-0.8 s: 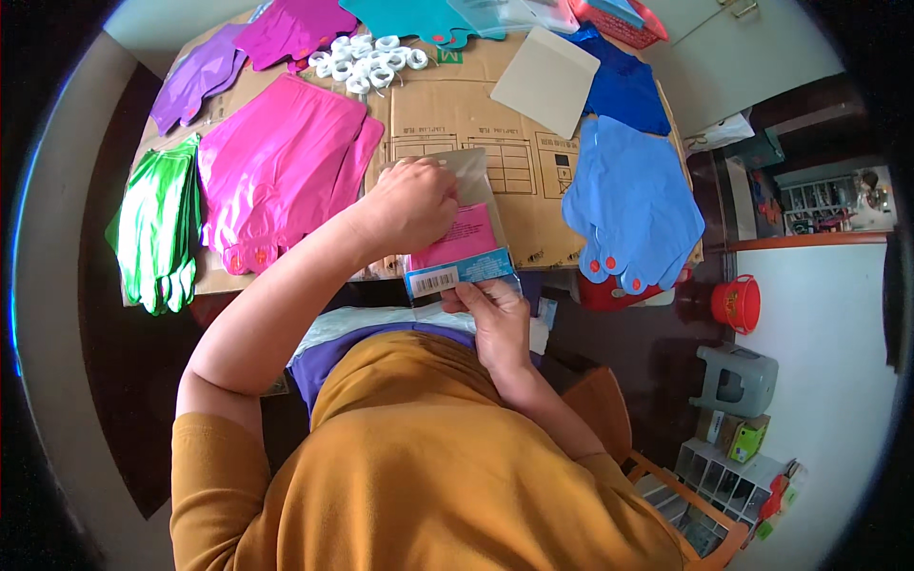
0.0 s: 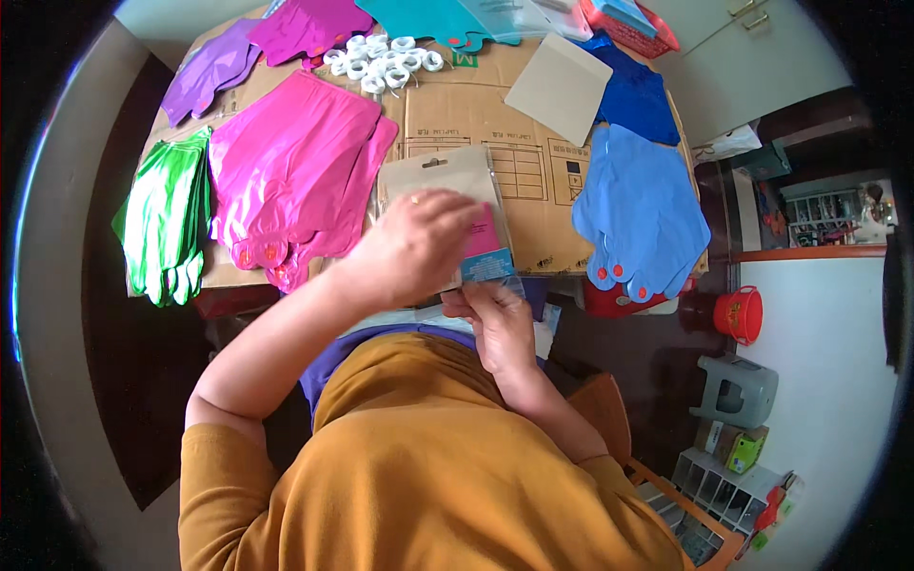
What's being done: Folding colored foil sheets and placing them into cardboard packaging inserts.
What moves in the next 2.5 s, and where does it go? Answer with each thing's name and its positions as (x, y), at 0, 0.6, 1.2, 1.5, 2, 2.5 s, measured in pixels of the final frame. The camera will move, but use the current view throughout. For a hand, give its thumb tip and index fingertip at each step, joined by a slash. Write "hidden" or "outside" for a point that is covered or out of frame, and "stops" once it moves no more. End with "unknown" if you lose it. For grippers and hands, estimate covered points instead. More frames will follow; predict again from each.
clear packet with cardboard insert and pink foil: (448, 224) (448, 223) (454, 207) (443, 181) (452, 184) (451, 184)
left hand: (460, 247)/(480, 209) (466, 257)/(474, 198) (459, 280)/(476, 229) (449, 238)/(463, 192) (453, 250)/(464, 205) (453, 251)/(460, 205)
right hand: (473, 283)/(457, 287) (480, 278)/(461, 285) (470, 275)/(456, 295) (573, 170)/(577, 157) (585, 114)/(559, 92) (673, 35)/(670, 31)

